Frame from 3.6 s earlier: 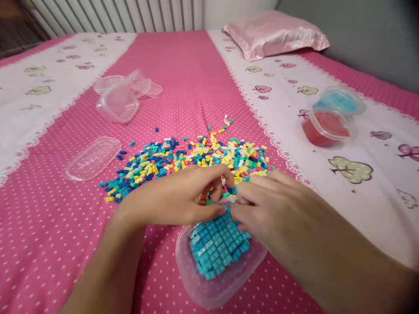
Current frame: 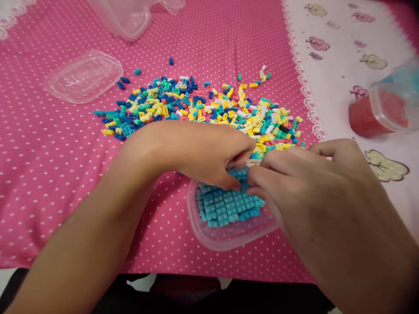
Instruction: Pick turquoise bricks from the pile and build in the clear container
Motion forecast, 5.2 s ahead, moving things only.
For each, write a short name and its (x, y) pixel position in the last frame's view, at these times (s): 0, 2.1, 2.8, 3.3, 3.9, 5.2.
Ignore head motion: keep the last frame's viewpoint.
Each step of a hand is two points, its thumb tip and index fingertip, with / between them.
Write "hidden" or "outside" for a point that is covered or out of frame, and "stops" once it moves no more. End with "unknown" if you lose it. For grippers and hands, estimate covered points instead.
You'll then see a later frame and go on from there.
left hand: (239, 183)/(233, 176) (239, 181)/(234, 180) (238, 180)/(239, 182) (242, 170)/(237, 180) (235, 171)/(226, 163) (213, 124)/(199, 121)
right hand: (267, 184)/(258, 199) (272, 164)/(270, 188) (272, 169)/(261, 189) (271, 162)/(256, 185) (272, 170)/(265, 186) (249, 177)/(248, 196)

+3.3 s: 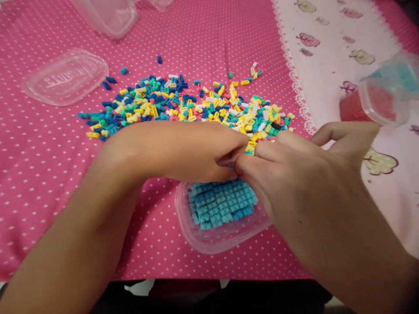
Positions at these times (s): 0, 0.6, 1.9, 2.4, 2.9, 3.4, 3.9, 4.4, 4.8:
clear container with turquoise bricks: (223, 209) (223, 207) (222, 207) (223, 204) (223, 204) (223, 204) (216, 198) (215, 204) (215, 204)
left hand: (234, 170)/(230, 181) (227, 171)/(218, 164) (202, 124)/(190, 121) (192, 117)/(200, 125) (220, 115)/(226, 125) (231, 102)/(230, 115) (221, 165)/(218, 159) (207, 156)/(220, 154) (205, 155)/(217, 157)
right hand: (262, 161)/(248, 185) (264, 169)/(257, 185) (240, 177)/(240, 196) (260, 106)/(254, 104) (246, 124)/(240, 128) (246, 162)/(235, 157) (229, 170)/(223, 155) (236, 116)/(228, 103) (236, 124)/(237, 150)

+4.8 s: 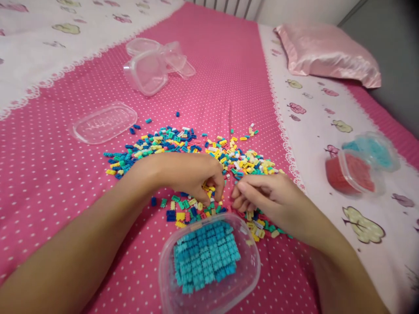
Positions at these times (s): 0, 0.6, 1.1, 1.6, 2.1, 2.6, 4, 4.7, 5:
left hand: (206, 203)/(217, 207) (206, 187)/(212, 194) (217, 168)/(220, 177) (218, 166)/(225, 173) (216, 165)/(224, 173) (214, 163)/(223, 171) (169, 126)/(177, 129) (191, 141)/(196, 144) (209, 156)/(212, 157)
right hand: (236, 186)/(235, 207) (227, 198)/(222, 213) (232, 186)/(219, 190) (223, 196)/(209, 201) (219, 211)/(197, 202) (217, 204)/(205, 209) (173, 212)/(181, 222) (212, 204)/(215, 203) (225, 229)/(219, 236)

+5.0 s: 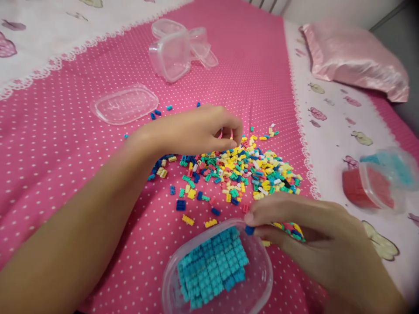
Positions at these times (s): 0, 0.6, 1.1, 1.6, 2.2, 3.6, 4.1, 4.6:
clear container with turquoise bricks: (217, 272) (217, 272) (217, 272) (217, 272) (217, 272) (214, 276) (220, 280) (220, 280)
dark blue brick: (249, 230) hidden hidden (222, 271) hidden hidden hidden hidden
left hand: (237, 146)/(236, 149) (232, 148)/(237, 150) (230, 146)/(238, 147) (228, 146)/(234, 148) (220, 136)/(220, 141) (226, 226)/(240, 223) (219, 222)/(244, 218) (223, 227)/(240, 217)

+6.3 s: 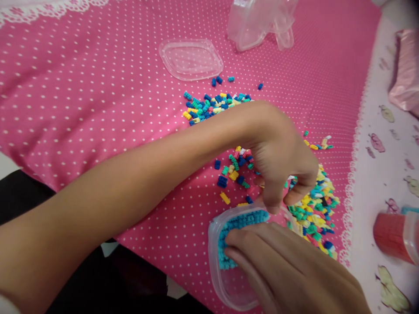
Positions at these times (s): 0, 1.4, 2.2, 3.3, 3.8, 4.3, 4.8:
clear container with turquoise bricks: (249, 255) (245, 242) (246, 233) stops
left hand: (270, 213)/(284, 207) (269, 199)/(282, 202) (306, 167)/(296, 164) (305, 124)/(297, 126) (301, 155)/(296, 152) (271, 190)/(275, 198) (258, 167)/(285, 172)

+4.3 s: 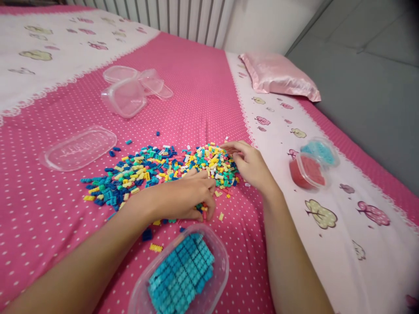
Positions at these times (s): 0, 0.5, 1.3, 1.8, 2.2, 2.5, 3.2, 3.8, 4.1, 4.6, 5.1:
small turquoise brick: hidden hidden hidden hidden hidden hidden (185, 200) (184, 199) (190, 199) (179, 213) (182, 221)
left hand: (203, 215)/(207, 220) (177, 208)/(198, 199) (179, 228)/(186, 230) (175, 239)/(179, 242) (177, 208)/(184, 205) (185, 244)/(186, 246) (156, 222)/(162, 211) (184, 201)/(183, 200) (190, 198)/(189, 199) (173, 220)/(176, 220) (173, 225)/(178, 224)
right hand: (235, 156)/(219, 149) (231, 157)/(221, 155) (225, 159)/(222, 160) (226, 162)/(221, 162) (226, 162)/(222, 162) (226, 162)/(222, 161) (226, 163)/(222, 162) (220, 157)/(221, 154) (220, 155)/(220, 149) (203, 188)/(201, 186) (187, 219)/(179, 223)

